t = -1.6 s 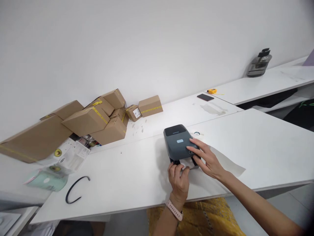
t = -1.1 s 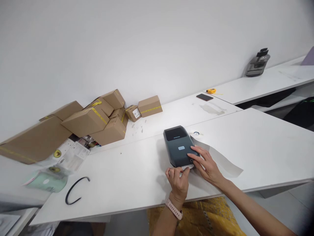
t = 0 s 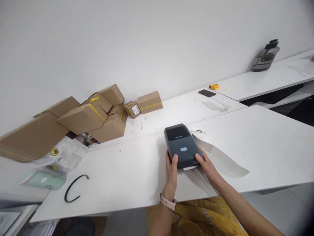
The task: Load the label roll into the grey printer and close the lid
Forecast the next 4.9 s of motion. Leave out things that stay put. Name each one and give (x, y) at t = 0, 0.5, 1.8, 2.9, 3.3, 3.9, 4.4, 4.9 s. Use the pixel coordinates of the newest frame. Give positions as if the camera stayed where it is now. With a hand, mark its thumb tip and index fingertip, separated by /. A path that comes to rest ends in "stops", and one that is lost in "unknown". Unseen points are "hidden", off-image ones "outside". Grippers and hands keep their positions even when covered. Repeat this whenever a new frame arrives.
left hand: (175, 154)/(170, 147) (175, 148)/(166, 139) (176, 152)/(167, 143) (177, 155)/(169, 148) (170, 160)/(167, 153) (168, 164)/(168, 159) (169, 163)/(165, 154) (163, 150)/(162, 145)
right hand: (196, 153)/(195, 145) (199, 168)/(199, 162) (205, 188)/(198, 189) (193, 147)/(194, 141) (191, 153)/(188, 144) (184, 157)/(181, 151) (197, 151)/(193, 138) (186, 121)/(179, 121)

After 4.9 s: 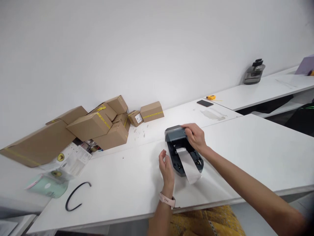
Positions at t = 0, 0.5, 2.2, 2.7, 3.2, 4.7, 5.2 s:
grey label printer: (183, 151) (181, 146) stops
small white label roll: (181, 151) (181, 151) hidden (217, 137) (215, 142) hidden hidden
large white label roll: (199, 140) (199, 140) (199, 140) (199, 140) (199, 140) (183, 143) (179, 148)
left hand: (166, 154)/(164, 150) (173, 145)/(168, 141) (171, 144)/(165, 138) (170, 144)/(165, 139) (170, 144)/(164, 138) (172, 144)/(161, 138) unknown
right hand: (185, 127)/(180, 127) (183, 98)/(180, 102) unknown

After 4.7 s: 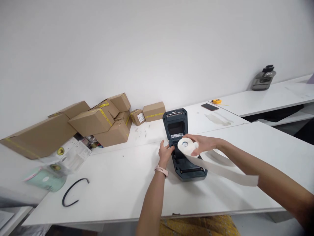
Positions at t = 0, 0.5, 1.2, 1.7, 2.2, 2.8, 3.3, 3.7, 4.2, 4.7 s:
grey label printer: (183, 148) (182, 148) (181, 147) hidden hidden (182, 148) (182, 148) (182, 148) (183, 148) (187, 154)
large white label roll: (186, 147) (182, 151) (181, 150) (181, 150) (182, 151) (183, 151) (183, 151) (184, 150) (184, 150) hidden
right hand: (194, 155)/(183, 143) (189, 158)/(178, 148) (185, 158)/(176, 147) (182, 158)/(175, 147) (183, 158)/(175, 147) (187, 165)/(180, 162) (195, 178)/(185, 169) (197, 190)/(190, 176) (201, 187)/(190, 178) (202, 187)/(194, 185)

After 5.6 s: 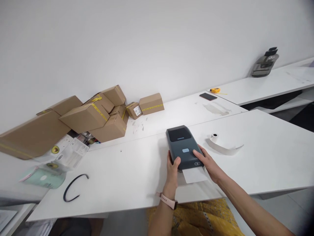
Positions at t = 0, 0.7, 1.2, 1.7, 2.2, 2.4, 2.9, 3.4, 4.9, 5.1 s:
grey label printer: (184, 149) (184, 149) (184, 149) (184, 149) (184, 149) (184, 148) (184, 147) (183, 145) (182, 141) (181, 139)
left hand: (179, 157)/(173, 147) (173, 161)/(171, 153) (168, 164)/(173, 159) (168, 164)/(173, 159) (179, 169)/(171, 156) (179, 168)/(170, 155) (176, 167)/(169, 156) (163, 143)/(163, 134) (170, 138)/(167, 137) (165, 126)/(158, 123)
right hand: (194, 149)/(194, 144) (196, 152)/(196, 142) (191, 160)/(186, 151) (188, 159)/(185, 151) (194, 159)/(192, 145) (200, 155)/(198, 143) (203, 155)/(199, 145) (190, 128)/(189, 117) (177, 134)/(171, 131) (172, 131)/(168, 125)

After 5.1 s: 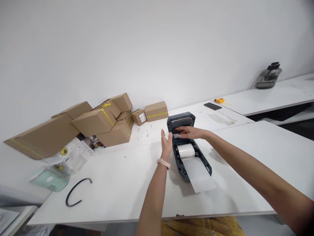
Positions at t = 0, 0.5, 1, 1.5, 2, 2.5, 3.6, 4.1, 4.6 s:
large white label roll: (186, 151) (186, 151) (185, 151) (184, 152) (187, 151) hidden (209, 147) stops
left hand: (171, 133)/(163, 130) (168, 119)/(171, 122) (173, 132)/(169, 129) (176, 147)/(169, 143) stops
right hand: (178, 138)/(173, 132) (187, 158)/(177, 146) (187, 158)/(177, 146) (188, 159)/(179, 149) (193, 158)/(181, 149) unknown

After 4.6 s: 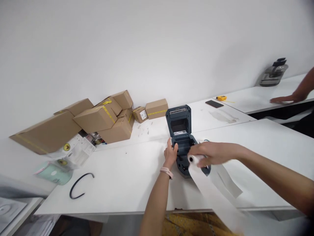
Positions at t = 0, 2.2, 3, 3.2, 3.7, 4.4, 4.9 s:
grey label printer: (185, 144) (186, 145) (185, 145) (185, 145) (188, 145) (192, 149) (191, 153)
left hand: (176, 144)/(170, 139) (180, 144)/(175, 141) (180, 143)/(176, 142) (180, 143)/(177, 142) (178, 125)/(167, 117) (190, 141)/(191, 136) (197, 174)/(196, 161)

